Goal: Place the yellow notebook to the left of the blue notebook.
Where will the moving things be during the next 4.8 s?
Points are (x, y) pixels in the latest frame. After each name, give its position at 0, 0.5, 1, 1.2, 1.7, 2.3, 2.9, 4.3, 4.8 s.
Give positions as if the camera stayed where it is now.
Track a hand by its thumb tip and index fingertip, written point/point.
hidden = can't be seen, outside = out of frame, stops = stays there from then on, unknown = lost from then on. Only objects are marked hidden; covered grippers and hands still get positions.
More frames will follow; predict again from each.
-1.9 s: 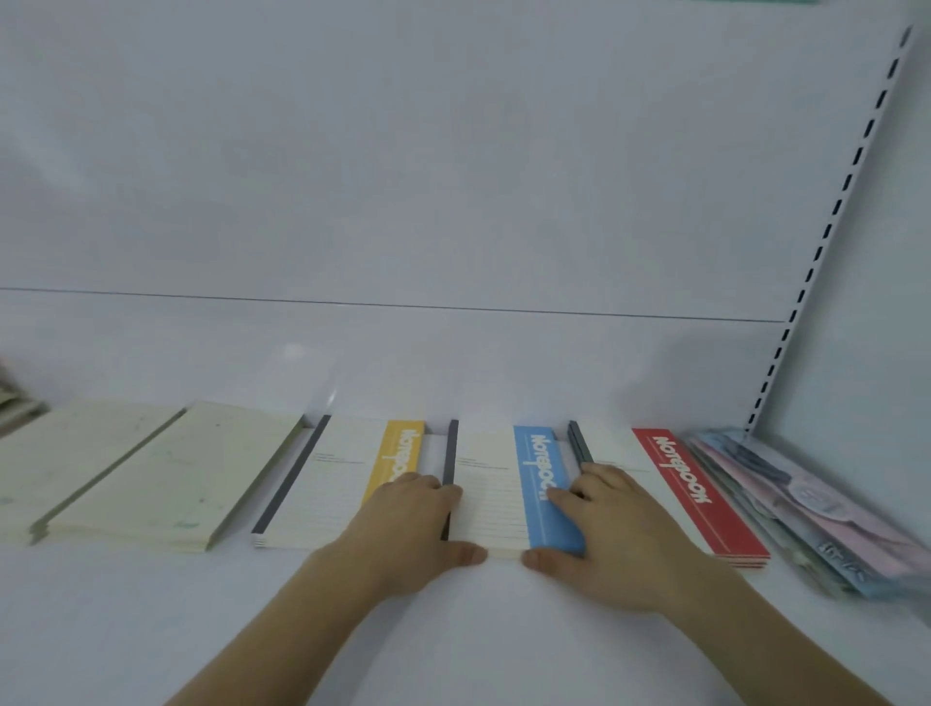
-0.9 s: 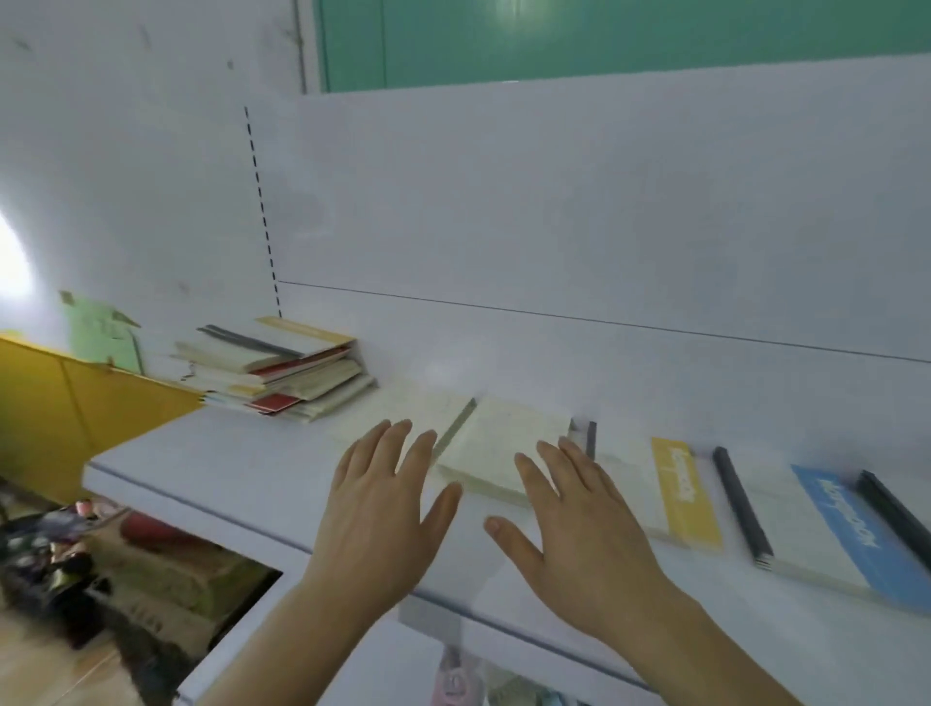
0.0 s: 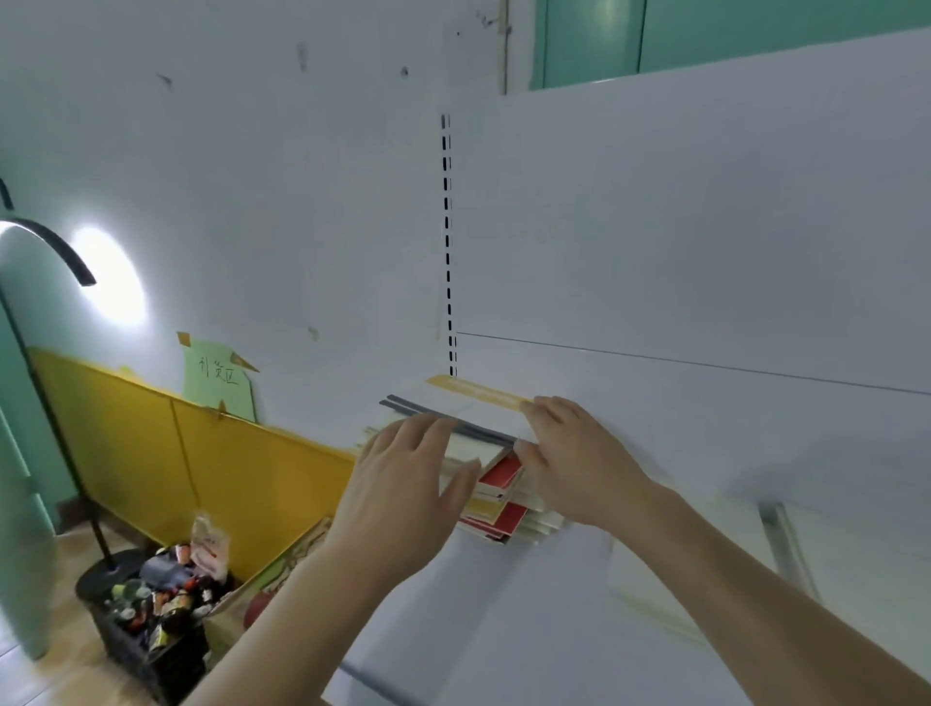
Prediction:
yellow-striped notebook: (465, 405) (495, 405) (492, 363) (475, 373) (458, 369) (475, 360) hidden hidden hidden
yellow-striped notebook: hidden (397, 400) (397, 400) (450, 405) (415, 307) (418, 348) (833, 537) outside outside
left hand: (479, 455)/(455, 406) (451, 409)/(453, 436) (397, 354)/(408, 360) (381, 359)/(393, 355) (374, 356)/(385, 342) (429, 369)/(447, 364) (735, 548)/(744, 470) outside outside
right hand: (523, 438)/(523, 402) (504, 407)/(511, 417) (506, 429)/(520, 381) (522, 452)/(517, 414) (530, 366)/(537, 379) (501, 430)/(560, 382) outside outside outside

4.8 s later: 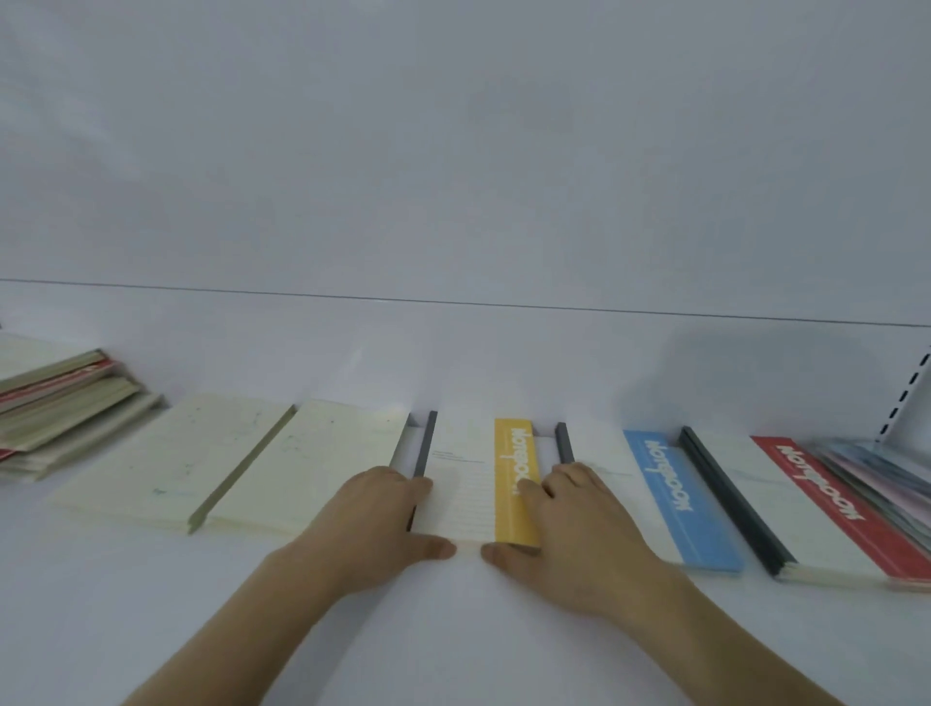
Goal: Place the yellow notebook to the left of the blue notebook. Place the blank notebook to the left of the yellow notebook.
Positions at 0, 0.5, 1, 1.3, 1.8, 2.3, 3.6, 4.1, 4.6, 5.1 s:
blank cream notebook: (36, 357) (36, 357) (36, 357) (36, 357) (36, 357) (94, 375) (22, 349) (28, 319) hidden hidden
blank cream notebook: hidden hidden hidden hidden hidden outside outside outside (48, 404) (296, 452)
left hand: (458, 542)/(417, 512) (458, 519)/(439, 438) (145, 484)/(156, 441) outside outside outside outside outside (68, 388)/(89, 408) (274, 434)/(269, 433)
right hand: (487, 543)/(523, 491) (476, 495)/(516, 452) (182, 526)/(260, 451) outside/(5, 456) outside outside/(14, 362) (49, 335)/(54, 338) outside (148, 430)/(128, 404) (343, 452)/(371, 406)

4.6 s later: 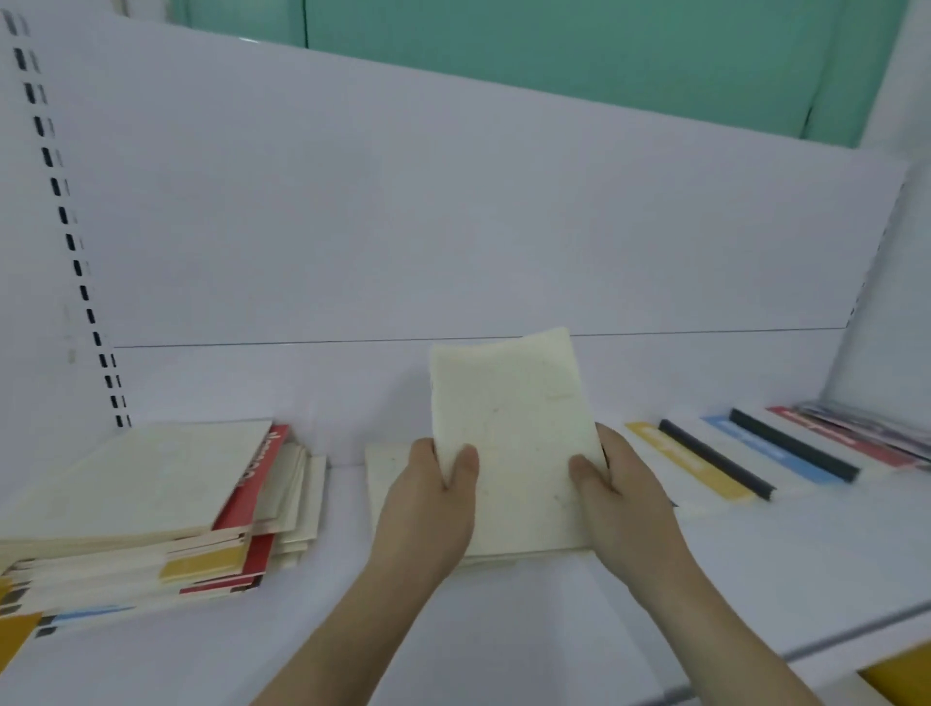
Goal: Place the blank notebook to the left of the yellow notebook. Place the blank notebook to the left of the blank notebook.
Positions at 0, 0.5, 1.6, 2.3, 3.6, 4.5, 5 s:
blank cream notebook: (516, 444) (562, 470) stops
blank cream notebook: (145, 477) (145, 477) (145, 477) (145, 477) (21, 421) (117, 389) (333, 445)
blank cream notebook: hidden hidden hidden hidden (154, 505) (345, 362) hidden
left hand: (460, 436)/(457, 454) (533, 459)/(505, 463) (510, 431)/(499, 434) (144, 471)/(91, 487) outside (25, 411)/(35, 368) (279, 428)/(285, 418)
right hand: (579, 453)/(561, 434) (602, 461)/(597, 422) (567, 456)/(559, 436) (254, 452)/(268, 485) (169, 481)/(240, 485) (399, 387)/(400, 396) (420, 448)/(407, 458)

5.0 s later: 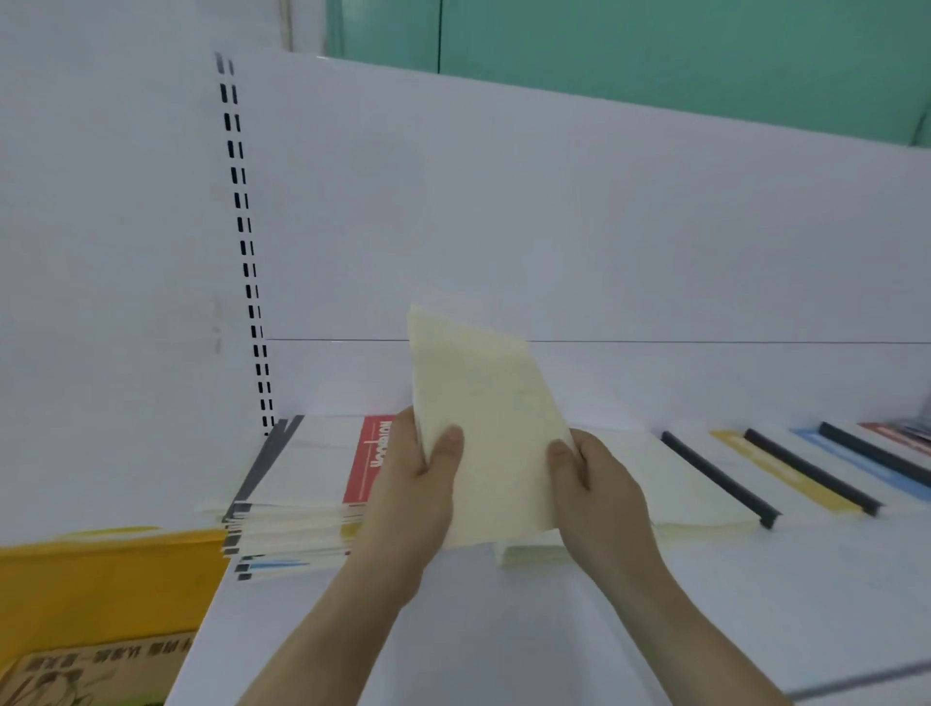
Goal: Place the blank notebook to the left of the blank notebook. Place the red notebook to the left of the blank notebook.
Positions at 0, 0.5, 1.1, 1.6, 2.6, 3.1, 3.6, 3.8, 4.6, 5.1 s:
blank cream notebook: (487, 434) (541, 479) (545, 489) (543, 486) (558, 485) stops
red-striped notebook: (323, 460) (323, 460) (323, 460) (323, 460) (380, 453) (332, 405) (253, 429) (260, 431) (274, 411) (400, 380)
red-striped notebook: hidden hidden hidden hidden (277, 436) (277, 436) (362, 466) (370, 458) (372, 406) (479, 421)
left hand: (448, 416)/(447, 407) (513, 462)/(489, 477) (578, 554)/(513, 471) (542, 556)/(514, 486) (351, 464)/(323, 478) (262, 410)/(270, 395) (172, 424)/(182, 410) (177, 425)/(189, 413) (233, 401)/(254, 387) (422, 436)/(437, 416)
right hand: (561, 441)/(546, 450) (592, 477)/(586, 465) (593, 555)/(593, 500) (588, 551)/(575, 486) (414, 443)/(428, 463) (376, 386)/(369, 402) (383, 457)/(413, 476) (398, 445)/(417, 460) (424, 409)/(428, 423) (547, 459)/(536, 442)

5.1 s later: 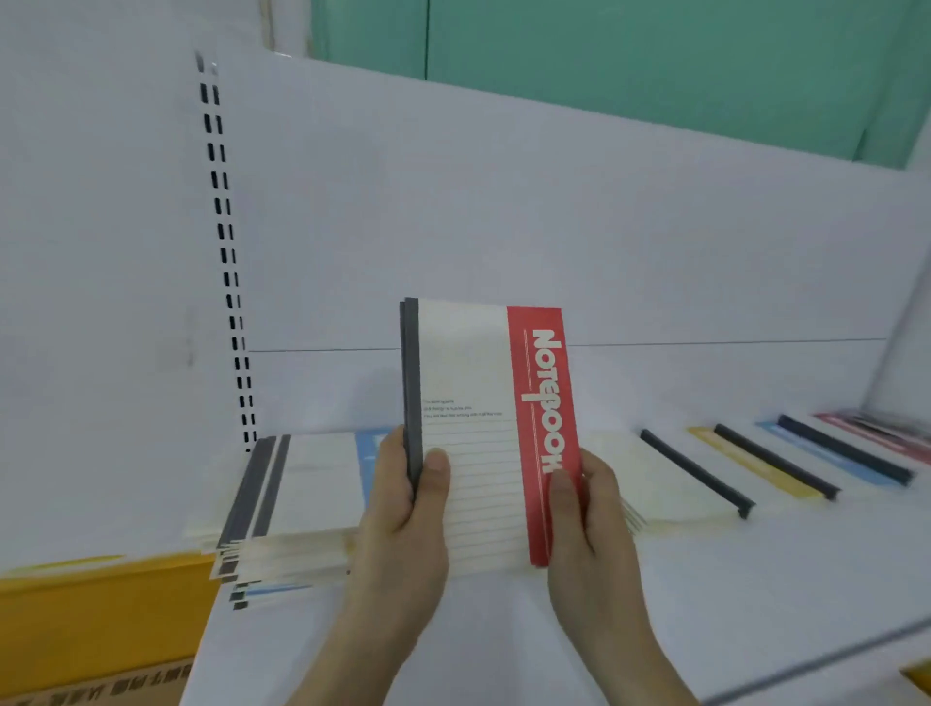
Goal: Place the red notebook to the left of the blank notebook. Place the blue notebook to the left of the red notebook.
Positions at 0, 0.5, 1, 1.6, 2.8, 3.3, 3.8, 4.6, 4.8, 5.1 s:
red-striped notebook: (492, 434) (807, 479) outside outside (879, 447) (875, 448) (868, 444) stops
left hand: (436, 451)/(451, 431) (759, 504)/(752, 459) outside outside outside/(881, 461) (922, 479)/(869, 450) outside/(892, 454) outside/(822, 559) (798, 662)/(688, 605) (549, 594)/(460, 537)
right hand: (560, 469)/(546, 452) (924, 558)/(892, 501) outside outside outside/(904, 445) outside/(912, 451) outside/(914, 433) outside/(829, 523) (845, 645)/(729, 535) (609, 552)/(539, 507)

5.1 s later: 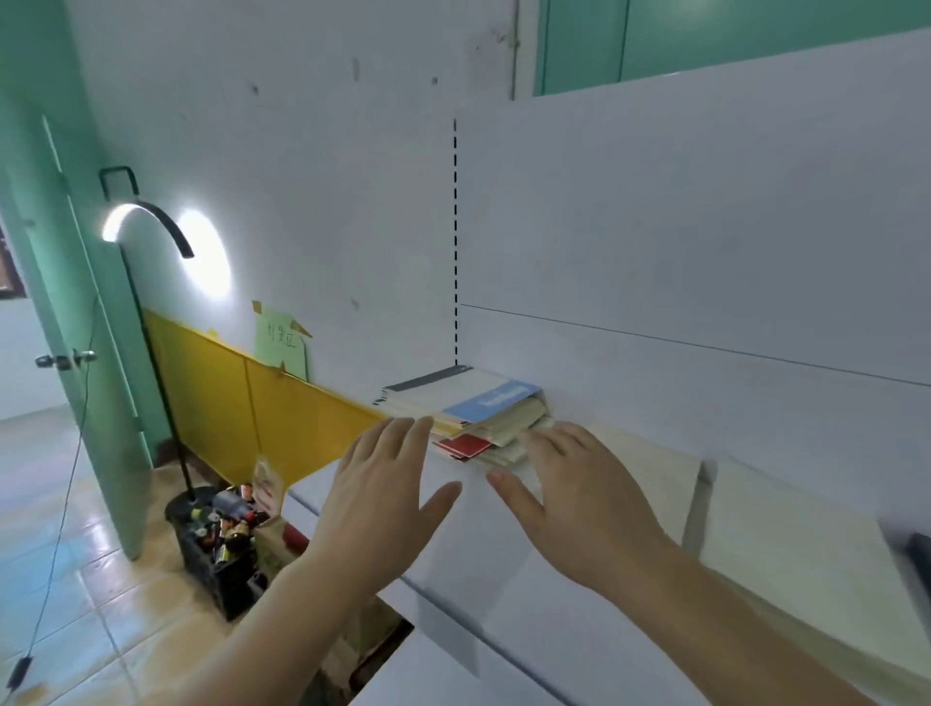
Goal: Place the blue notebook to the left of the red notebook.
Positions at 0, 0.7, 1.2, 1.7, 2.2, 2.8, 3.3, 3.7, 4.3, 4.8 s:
blue-striped notebook: (465, 393) (455, 389) (453, 333) (421, 335) (428, 329) (436, 338) (502, 370) (706, 489) hidden outside
blue-striped notebook: hidden hidden (427, 397) (434, 384) (457, 294) (436, 250) hidden hidden hidden hidden
left hand: (461, 474)/(429, 408) (430, 391)/(445, 390) (418, 332)/(421, 310) (390, 333)/(393, 316) (395, 328)/(408, 317) (413, 329)/(418, 324) (465, 388)/(466, 367) (605, 500)/(616, 414) unknown
right hand: (498, 463)/(517, 438) (482, 396)/(493, 426) (481, 336)/(481, 358) (487, 395)/(497, 417) (533, 324)/(536, 339) (487, 361)/(489, 355) (523, 417)/(538, 397) (747, 636)/(853, 584) unknown

